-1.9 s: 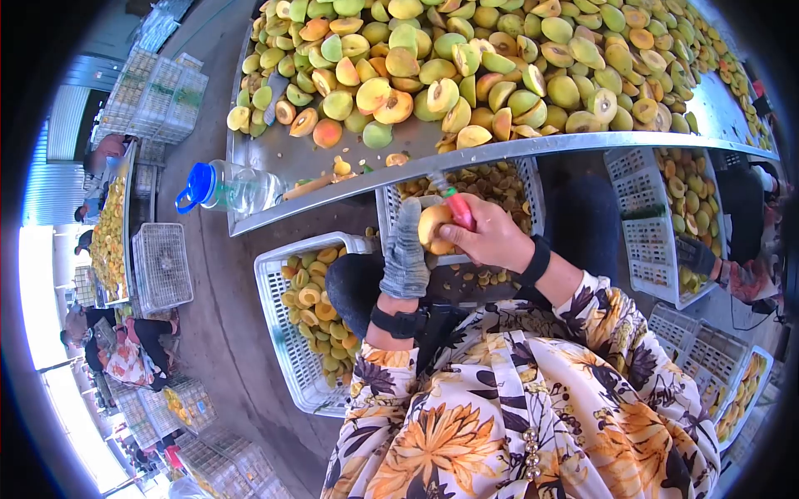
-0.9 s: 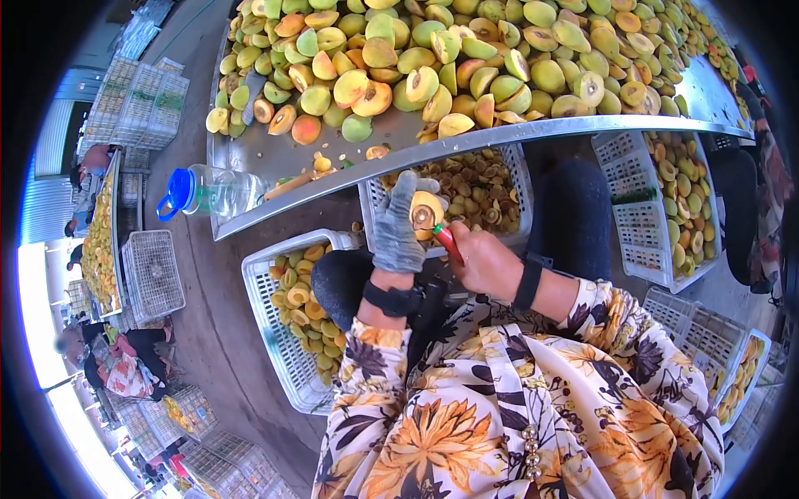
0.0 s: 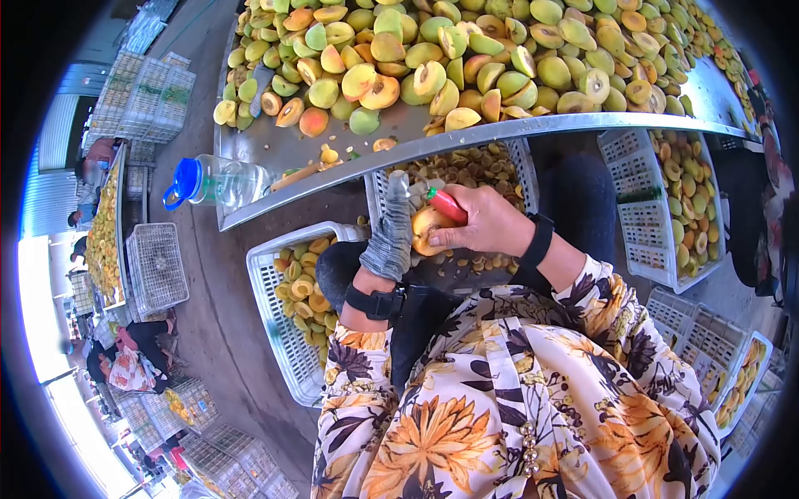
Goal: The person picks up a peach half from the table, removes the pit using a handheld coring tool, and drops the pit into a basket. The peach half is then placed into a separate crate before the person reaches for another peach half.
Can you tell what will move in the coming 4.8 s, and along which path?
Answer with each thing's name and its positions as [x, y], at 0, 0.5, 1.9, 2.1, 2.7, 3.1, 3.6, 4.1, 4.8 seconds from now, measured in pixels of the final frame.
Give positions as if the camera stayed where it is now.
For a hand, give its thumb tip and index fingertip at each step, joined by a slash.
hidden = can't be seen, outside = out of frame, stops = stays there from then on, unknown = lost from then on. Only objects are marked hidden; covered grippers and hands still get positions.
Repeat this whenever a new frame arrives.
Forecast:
red-handled coring tool: [444, 203] [429, 215] [446, 226] [442, 231] [442, 229] [437, 233] [438, 236] [437, 247] [433, 239]
yellow-orange peach half: [431, 231] [389, 206] [433, 198] [421, 210] [427, 201] [423, 206] [425, 206] [425, 216] [420, 213]
left hand: [391, 180]/[432, 187] [341, 192]/[375, 177] [401, 169]/[417, 165] [410, 171]/[429, 177] [411, 169]/[410, 166] [414, 171]/[418, 172] [414, 172]/[402, 165] [403, 174]/[435, 190] [389, 167]/[430, 183]
right hand: [430, 243]/[439, 202] [419, 237]/[434, 227] [447, 249]/[447, 232] [448, 251]/[447, 233] [445, 261]/[447, 251] [442, 263]/[442, 256] [441, 272]/[440, 265] [436, 285]/[432, 278] [433, 273]/[425, 269]

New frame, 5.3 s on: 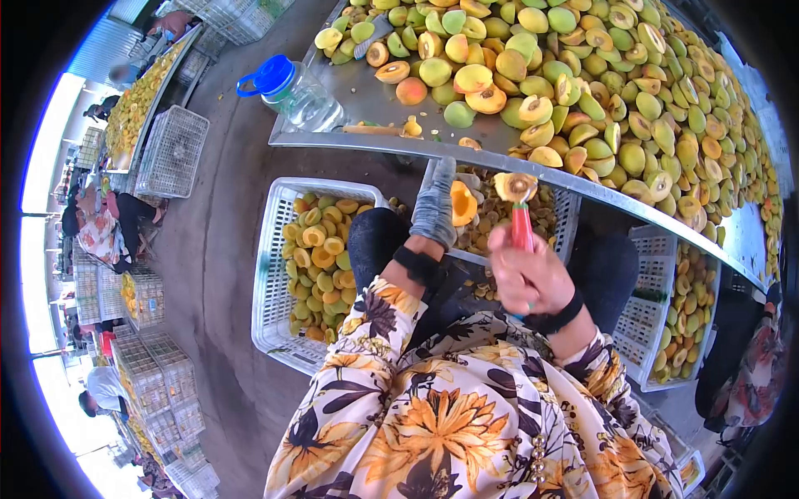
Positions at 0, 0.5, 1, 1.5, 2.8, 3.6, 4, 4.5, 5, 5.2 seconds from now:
red-handled coring tool: [521, 225] [510, 237] [521, 249] [527, 204] [504, 240] [514, 240] [511, 239] [522, 244] [511, 244] [512, 245]
red-blushed peach half: [411, 91] [411, 91] [433, 114] [472, 156] [502, 204] [377, 205] hidden hidden hidden hidden
green peach half: [459, 114] [459, 114] [459, 114] [459, 114] [459, 114] [459, 114] [459, 114] [451, 121] [500, 221] [493, 215]
peach pit with yellow flesh: hidden hidden hidden [475, 153] [500, 207] [499, 215] [508, 214] [520, 220] hidden hidden
left hand: [441, 159]/[462, 169] [359, 164]/[350, 147] [434, 116]/[412, 85] [454, 110]/[492, 129] [505, 164]/[513, 178] [398, 196]/[385, 169] [437, 125]/[427, 98] [471, 105]/[456, 95] [518, 226]/[508, 209] [512, 215]/[503, 201]
right hand: [504, 255]/[496, 241] [512, 253]/[519, 245] [520, 261]/[527, 252] [514, 222]/[529, 208] [498, 259]/[502, 250] [514, 262]/[512, 252] [498, 253]/[502, 257] [511, 260]/[516, 258] stops

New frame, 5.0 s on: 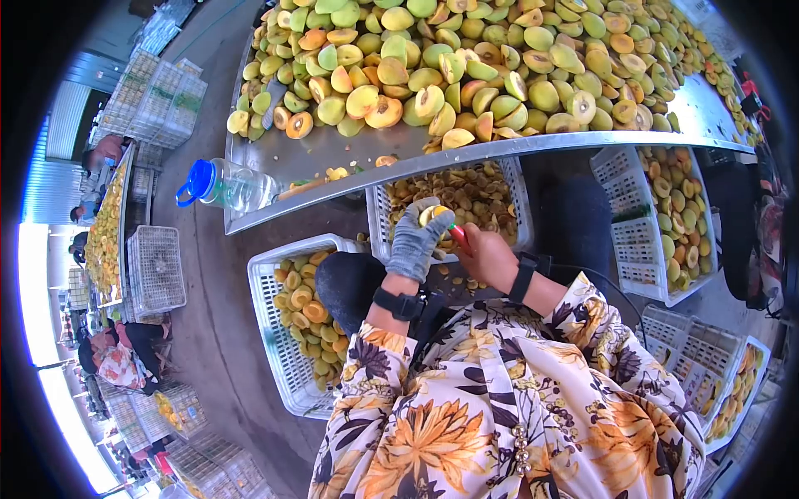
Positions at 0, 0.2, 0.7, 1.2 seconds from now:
red-handled coring tool: [457, 233] [458, 233] [463, 262] [459, 266]
green peach half: [434, 218] [431, 215] [437, 246] [446, 242]
left hand: [450, 215]/[437, 203] [446, 207]/[433, 198] [417, 219]/[433, 218] [425, 209]/[445, 213]
right hand: [458, 255]/[467, 242] [464, 251]/[472, 241] [459, 283]/[472, 271] [457, 286]/[463, 275]

